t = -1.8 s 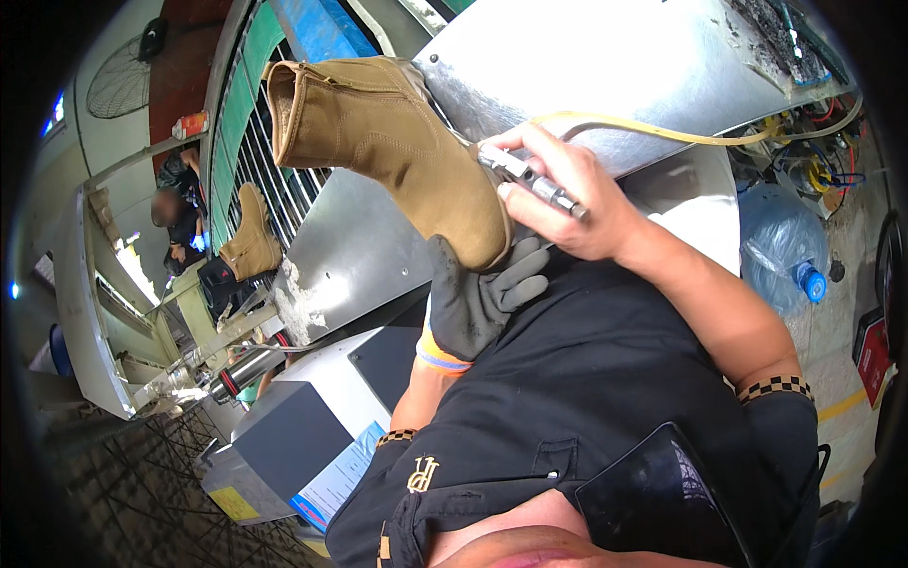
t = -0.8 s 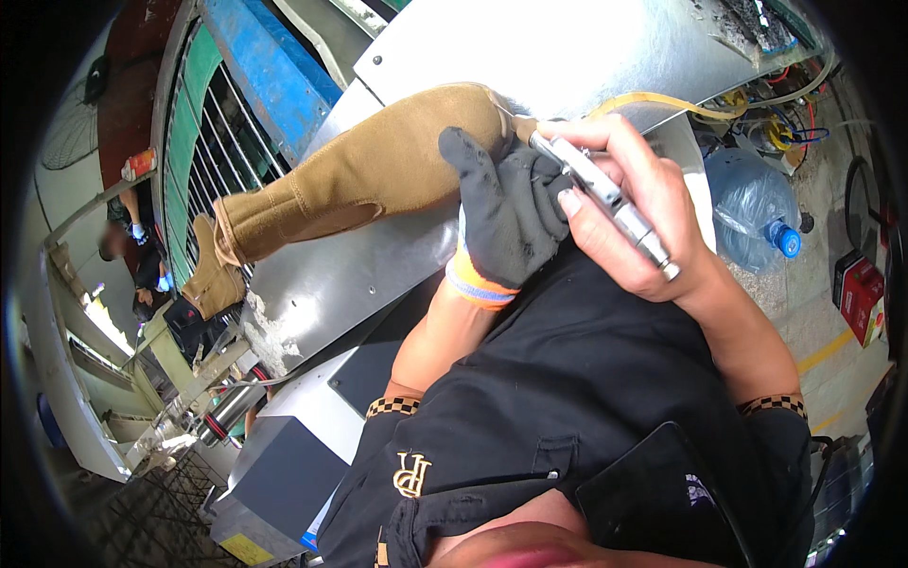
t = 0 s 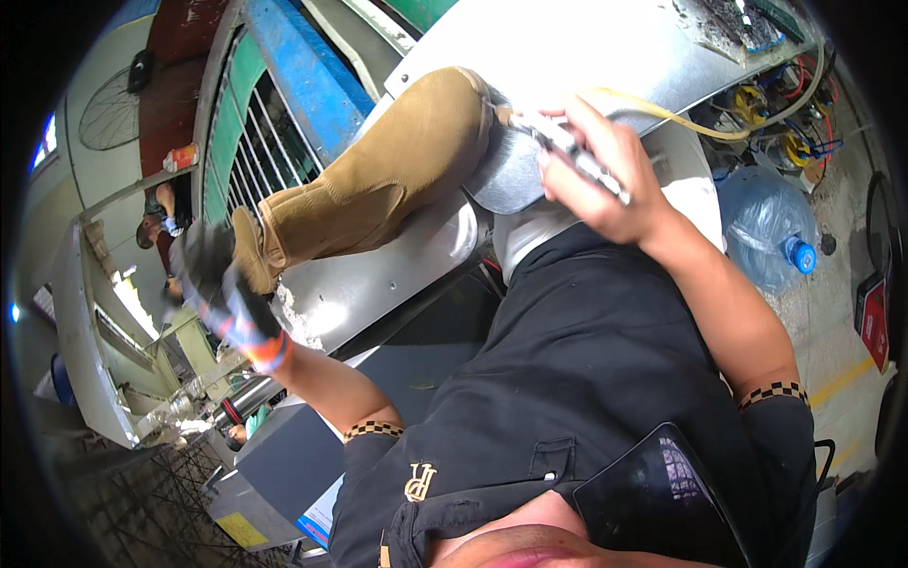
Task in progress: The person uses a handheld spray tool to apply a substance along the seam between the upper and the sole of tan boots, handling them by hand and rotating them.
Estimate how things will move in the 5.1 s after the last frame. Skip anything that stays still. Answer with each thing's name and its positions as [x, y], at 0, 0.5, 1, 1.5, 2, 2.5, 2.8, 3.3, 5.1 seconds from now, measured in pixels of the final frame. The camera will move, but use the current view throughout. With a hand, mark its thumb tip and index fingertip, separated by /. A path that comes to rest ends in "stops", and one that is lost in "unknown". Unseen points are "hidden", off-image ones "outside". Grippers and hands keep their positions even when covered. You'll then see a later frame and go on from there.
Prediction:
tan suede boot: [383, 173] [379, 205] [377, 197] [381, 198] [371, 200] outside hidden hidden hidden
metal spray gun with yellow hose: [565, 149] [495, 86] [488, 69] [504, 139] outside outside outside [613, 40] [581, 6]
left hand: [245, 268]/[209, 233] [291, 251]/[295, 228] [294, 248]/[288, 219] [294, 250]/[290, 221] [273, 220]/[283, 194] unknown
right hand: [552, 162]/[535, 121] [470, 106]/[473, 115] [460, 93]/[462, 104] [488, 155]/[474, 114] [602, 14]/outside outside [597, 3]/outside [595, 47]/[588, 5] [672, 16]/outside

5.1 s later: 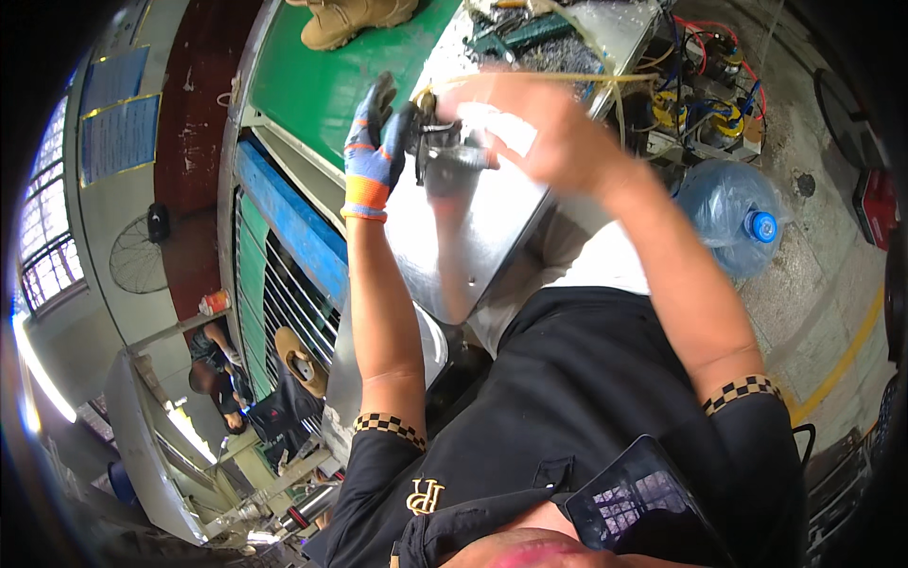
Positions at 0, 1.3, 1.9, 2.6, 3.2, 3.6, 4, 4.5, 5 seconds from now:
tan suede boot: [301, 361] [301, 361] [297, 341] [376, 354] [367, 364] [355, 332] [333, 318] stops
metal spray gun with yellow hose: [443, 142] [443, 142] [443, 142] [443, 142] [443, 142] [426, 135] [318, 269] [310, 281] [392, 291]
metal spray gun with black hose: hidden [533, 103] [406, 261] [404, 240] hidden hidden hidden hidden hidden
left hand: [405, 106]/[385, 76] [362, 216]/[346, 198] [297, 342]/[289, 349] [419, 414]/[409, 393] [375, 343]/[322, 327] [265, 388]/[224, 342] [244, 324]/[215, 286] [237, 309]/[221, 263] [238, 323]/[258, 272]
right hand: [487, 138]/[456, 110] [472, 81]/[450, 44] [417, 270]/[381, 245] [436, 240]/[372, 237] [483, 40]/[479, 29] [450, 151]/[446, 138] [334, 308]/[308, 293] [307, 295]/[271, 277] [387, 310]/[363, 280]

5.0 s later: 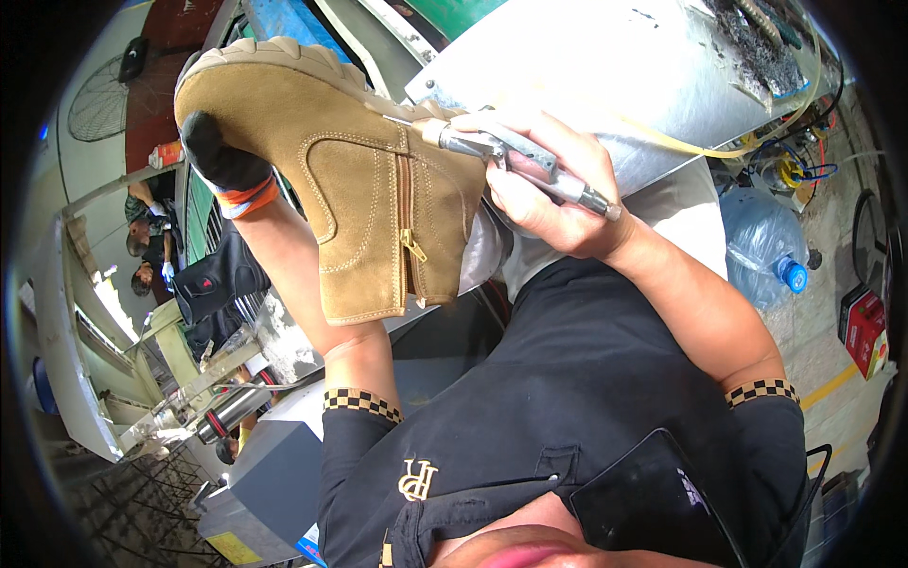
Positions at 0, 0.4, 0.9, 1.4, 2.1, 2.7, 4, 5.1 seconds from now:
tan suede boot: [348, 170] [354, 180] [351, 198] [337, 191] [375, 199] [414, 180] [440, 75] [463, 99]
metal spray gun with yellow hose: [514, 159] [545, 179] [541, 184] [492, 177] [500, 203] [606, 214] [668, 113] [684, 112]
left hand: [191, 149]/[260, 64] [192, 184]/[239, 101] [230, 190]/[267, 139] [289, 278]/[307, 251] [400, 301]/[457, 285] [435, 254]/[519, 237] [226, 123]/[211, 70] [363, 187]/[321, 153]
right hand: [500, 185]/[469, 122] [533, 199]/[509, 150] [534, 201]/[514, 157] [478, 187]/[459, 144] [488, 214]/[468, 171] [594, 233]/[567, 199] [639, 125]/[624, 88] [667, 110]/[636, 51]

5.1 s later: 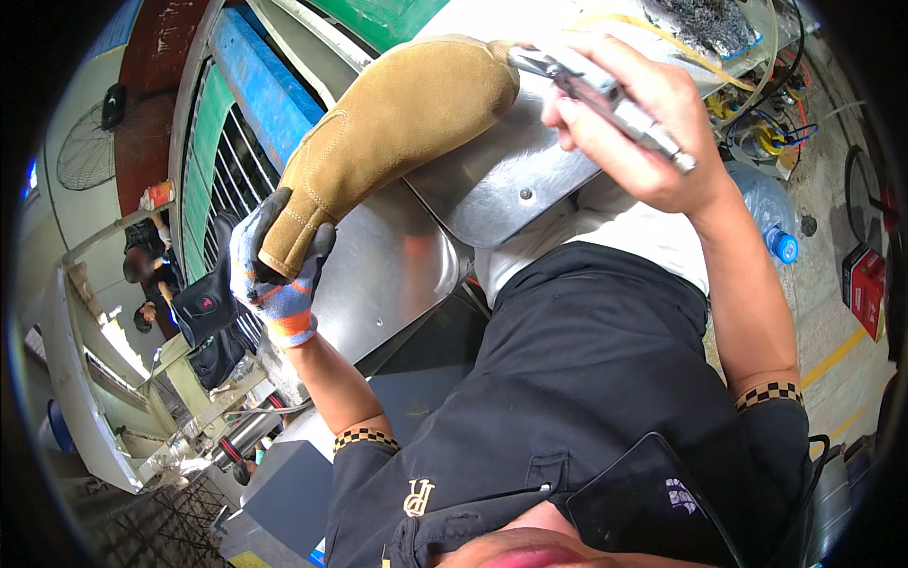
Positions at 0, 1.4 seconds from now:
tan suede boot: [390, 128] outside
metal spray gun with yellow hose: [599, 97] [608, 64]
right hand: [579, 99]/[537, 45] [586, 70]/[578, 8]

